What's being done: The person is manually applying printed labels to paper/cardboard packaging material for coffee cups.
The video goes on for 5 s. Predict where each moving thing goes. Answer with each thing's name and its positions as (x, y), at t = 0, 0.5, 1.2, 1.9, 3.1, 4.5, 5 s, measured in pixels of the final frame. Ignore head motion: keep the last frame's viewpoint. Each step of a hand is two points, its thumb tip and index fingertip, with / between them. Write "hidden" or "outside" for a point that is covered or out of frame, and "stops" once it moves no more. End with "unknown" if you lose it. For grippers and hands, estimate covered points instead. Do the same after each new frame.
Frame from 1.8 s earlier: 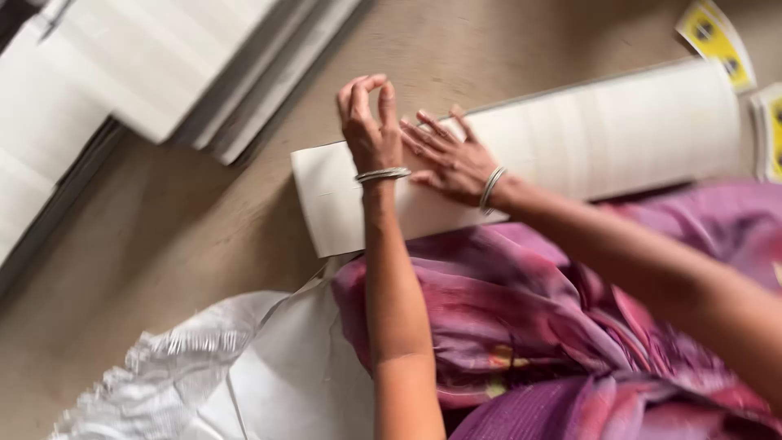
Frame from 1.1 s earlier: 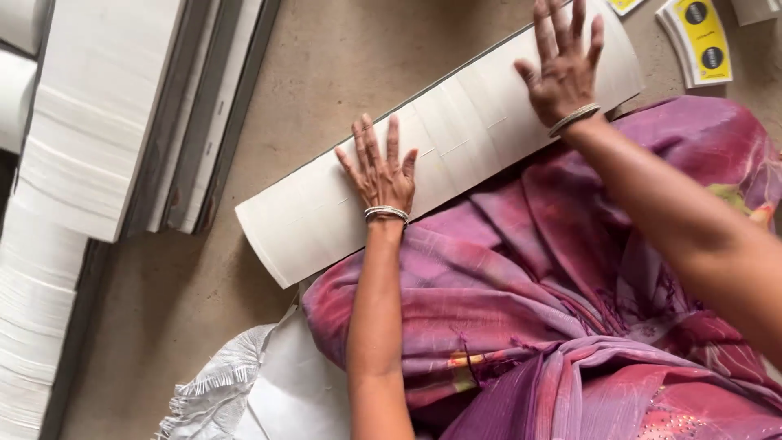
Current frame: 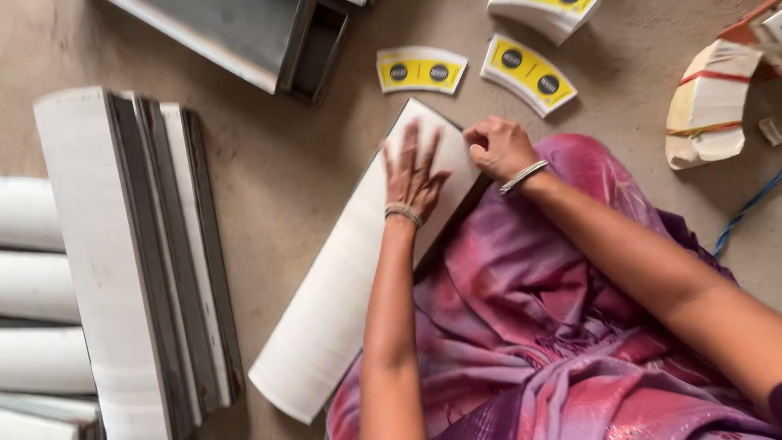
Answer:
long metal tray packed with white cup blanks: (364, 259) (380, 258) (371, 258) (373, 254) (364, 262) (349, 258) (354, 256)
small stack of yellow Nescafe cup blanks: (529, 75) (529, 66) (526, 33) (407, 68) (487, 49) (498, 86) (478, 83)
thin stack of yellow Nescafe cup blanks: (420, 71) (420, 71) (420, 71) (407, 80) hidden hidden hidden
left hand: (448, 163)/(428, 122) (468, 138)/(463, 129) (452, 142)/(446, 128) (456, 142)/(450, 121) (452, 140)/(448, 126) (453, 143)/(441, 144) (466, 141)/(447, 150)
right hand: (484, 141)/(477, 133) (529, 104)/(552, 60) (506, 55)/(510, 41) (427, 91)/(431, 60) (488, 45)/(485, 37) (525, 104)/(517, 75) (496, 86)/(514, 82)

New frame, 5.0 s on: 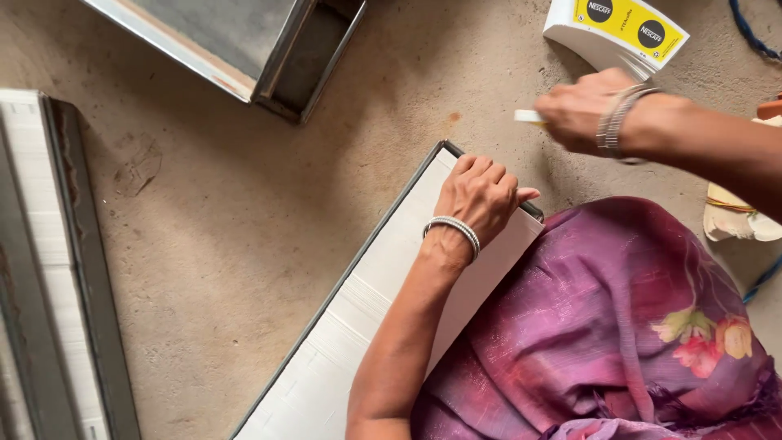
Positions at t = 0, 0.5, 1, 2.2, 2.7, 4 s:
long metal tray packed with white cup blanks: (373, 336) (380, 323) (386, 319) (387, 327) (387, 315) (384, 310)
small stack of yellow Nescafe cup blanks: (550, 120) (567, 151) (552, 156) (500, 154) (495, 142) hidden
cream paper bundle tied with rubber bands: (743, 202) (743, 202) (743, 202) (743, 202) (743, 202) (765, 126)
left hand: (537, 192)/(500, 197) (534, 201)/(497, 200) (531, 188)/(505, 199) (455, 137)/(454, 146) (499, 161)/(503, 139) (459, 240)/(498, 196)
right hand: (548, 122)/(569, 121) (531, 140)/(540, 110) (511, 143)/(526, 134) (445, 126)/(469, 122) (522, 174)/(524, 164) (696, 160)/(744, 109)

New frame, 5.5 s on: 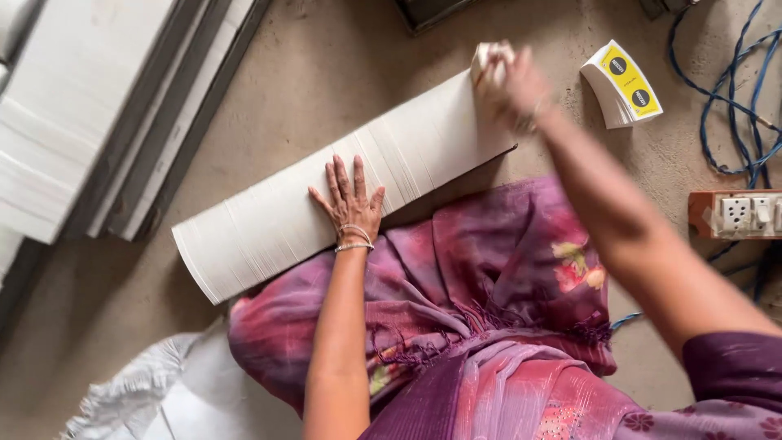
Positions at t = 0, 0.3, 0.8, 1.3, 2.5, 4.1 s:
long metal tray packed with white cup blanks: (345, 183) (346, 184) (344, 185) (336, 187) (331, 196) (294, 206)
cream paper bundle tied with rubber bands: (495, 79) (488, 65) (457, 39) (395, 114) (394, 160) (256, 242)
left hand: (383, 187)/(356, 156) (385, 183)/(355, 152) (383, 188)/(355, 159) (234, 236)/(215, 232) (213, 277)/(228, 287) (177, 296)/(201, 281)
right hand: (492, 73)/(500, 34) (492, 40)/(501, 7) (452, 60)/(450, 21) (403, 124)/(383, 99) (385, 181)/(392, 149) (287, 244)/(246, 254)

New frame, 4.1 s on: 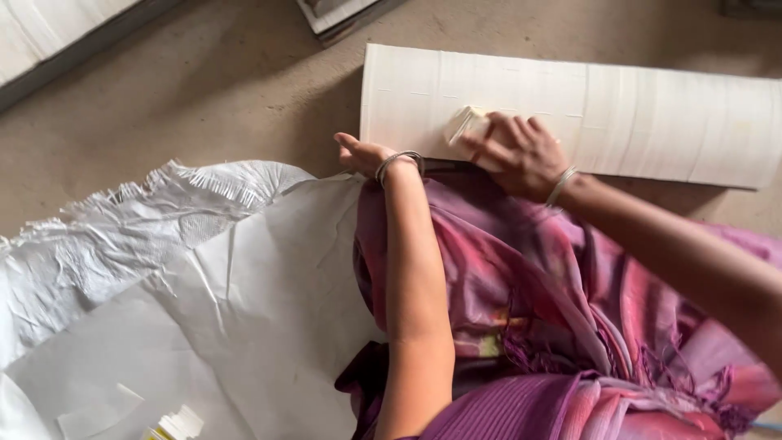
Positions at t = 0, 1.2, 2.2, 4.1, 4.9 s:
long metal tray packed with white cup blanks: (574, 116) (548, 80) (548, 80) (625, 149) (690, 125)
cream paper bundle tied with rubber bands: (474, 130) (397, 109) (361, 67) hidden (770, 295)
left hand: (331, 132)/(343, 137) (276, 156)/(279, 144) (287, 150)/(283, 140) (321, 69)/(312, 104) (295, 94)/(298, 78)
right hand: (485, 155)/(455, 134) (402, 103)/(373, 80) (377, 96)/(348, 45) (338, 104)/(357, 111) outside/(754, 217)

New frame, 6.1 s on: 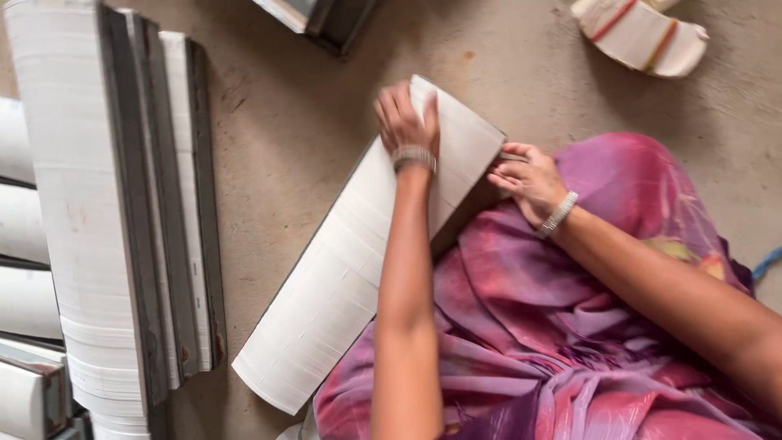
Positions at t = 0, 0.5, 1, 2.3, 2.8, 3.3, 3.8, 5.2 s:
long metal tray packed with white cup blanks: (367, 244) (442, 193) (453, 199) (382, 218) (351, 190) (349, 188) (348, 198) (352, 231)
cream paper bundle tied with rubber bands: (640, 34) (640, 34) (640, 34) (559, 86) (549, 133) stops
small stack of yellow Nescafe cup blanks: (542, 38) (542, 38) (542, 38) (542, 38) (542, 38) (472, 25) (415, 35) (304, 118)
left hand: (431, 100)/(401, 87) (443, 51)/(440, 55) (454, 70)/(440, 73) (463, 167)/(463, 141) (445, 163)/(428, 158) (441, 157)/(428, 156) (444, 155)/(433, 154) (445, 151)/(443, 133)
right hand: (505, 166)/(509, 146) (488, 181)/(494, 174) (492, 181)/(498, 181) (575, 129)/(580, 79) (578, 53)/outside (595, 37)/outside (571, 42)/(601, 2) (477, 99)/(478, 92)

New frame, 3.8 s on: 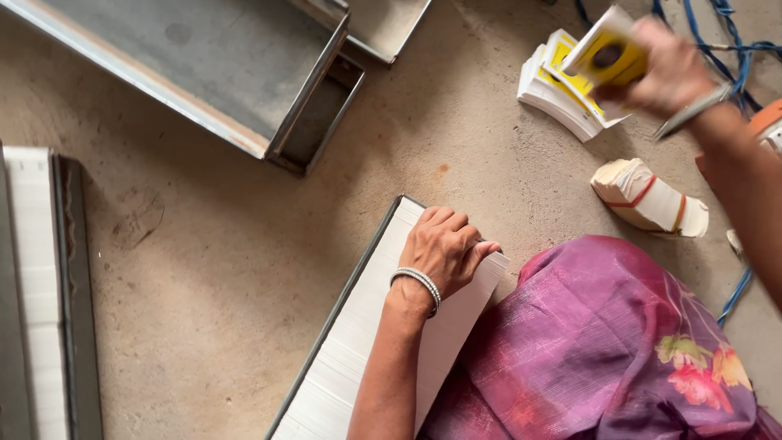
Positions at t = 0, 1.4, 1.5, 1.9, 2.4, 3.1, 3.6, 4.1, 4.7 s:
long metal tray packed with white cup blanks: (379, 342) (365, 386) (364, 385) (369, 381) (367, 386) (373, 364) (372, 370) (372, 383) (366, 393)
small stack of yellow Nescafe cup blanks: (611, 55) (482, 163) (484, 176) (497, 175) (524, 182) (496, 168) (491, 136) (457, 143) (471, 135)
left hand: (499, 244)/(470, 245) (501, 238)/(481, 215) (499, 239)/(474, 225) (500, 238)/(469, 232) (504, 233)/(470, 240) (501, 227)/(476, 239) (499, 229)/(478, 238) (497, 231)/(477, 241) (497, 237)/(476, 243)
right hand: (588, 101)/(611, 61) (487, 171)/(487, 162) (486, 184)/(485, 169) (460, 174)/(462, 159) (469, 178)/(481, 166) (460, 146)/(467, 133) (467, 133)/(479, 116) (446, 152)/(458, 132) (473, 146)/(478, 134)

